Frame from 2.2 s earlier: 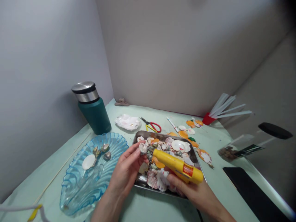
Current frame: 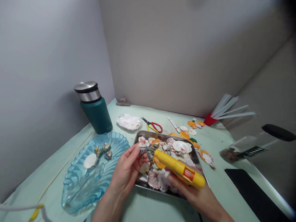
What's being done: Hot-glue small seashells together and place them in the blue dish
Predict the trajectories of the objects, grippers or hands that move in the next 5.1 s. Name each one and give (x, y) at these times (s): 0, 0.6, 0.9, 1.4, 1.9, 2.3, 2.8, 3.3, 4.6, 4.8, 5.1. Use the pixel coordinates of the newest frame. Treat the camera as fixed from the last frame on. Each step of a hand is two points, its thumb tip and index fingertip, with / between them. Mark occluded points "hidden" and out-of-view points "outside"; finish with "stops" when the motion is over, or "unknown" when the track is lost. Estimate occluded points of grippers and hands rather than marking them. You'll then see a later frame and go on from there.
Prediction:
left hand: (142, 147)/(144, 143) (143, 147)/(146, 143) (143, 148)/(146, 143) (143, 148)/(146, 142) (143, 148)/(145, 142) (142, 147)/(145, 141) (143, 147)/(145, 141) (144, 148)/(145, 141) (146, 152)/(146, 142) stops
right hand: (169, 175)/(168, 170) (169, 176)/(166, 170) (169, 176)/(167, 171) (169, 173)/(169, 172) (169, 174)/(173, 178) (169, 173)/(172, 177) (170, 174)/(169, 175) (167, 178)/(164, 171) (166, 178)/(166, 174) stops

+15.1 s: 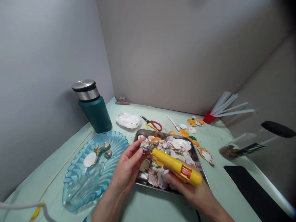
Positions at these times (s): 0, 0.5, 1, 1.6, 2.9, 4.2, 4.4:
right hand: (167, 175)/(165, 164) (167, 174)/(166, 171) (167, 174)/(165, 169) (167, 174)/(164, 173) (167, 174)/(165, 172) (167, 174)/(165, 168) (168, 172)/(166, 168)

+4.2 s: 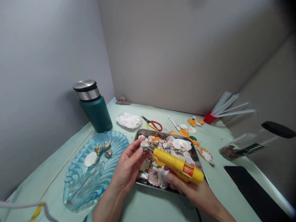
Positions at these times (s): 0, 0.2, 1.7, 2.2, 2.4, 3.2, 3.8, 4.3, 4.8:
yellow hot glue gun: (179, 165) (180, 164) (178, 164) (178, 167) (179, 167) (180, 167) (179, 167) (179, 167) (187, 160)
right hand: (168, 174)/(165, 167) (168, 172)/(166, 168) (168, 169)/(167, 162) (169, 176)/(167, 165) (169, 175)/(168, 165) (168, 174)/(166, 168) (168, 175)/(166, 166) (168, 174)/(166, 169) (172, 168)/(170, 162)

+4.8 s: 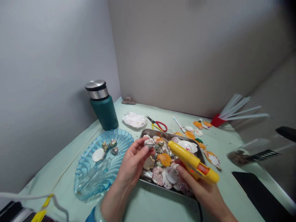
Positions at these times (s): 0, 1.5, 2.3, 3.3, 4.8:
yellow hot glue gun: (192, 162) (192, 159) (193, 158) (194, 159) (173, 149)
small grey-white seashell piece: (149, 144) hidden (120, 145) stops
small olive spiral seashell: (105, 146) hidden hidden hidden (158, 158)
left hand: (150, 146)/(149, 139) (118, 147)/(121, 143) (115, 140)/(118, 137) (111, 144)/(114, 142) (159, 164)/(161, 148)
right hand: (177, 168)/(175, 162) (178, 164)/(177, 159) (179, 163)/(178, 160) (179, 164)/(178, 160) (160, 159)/(160, 155)

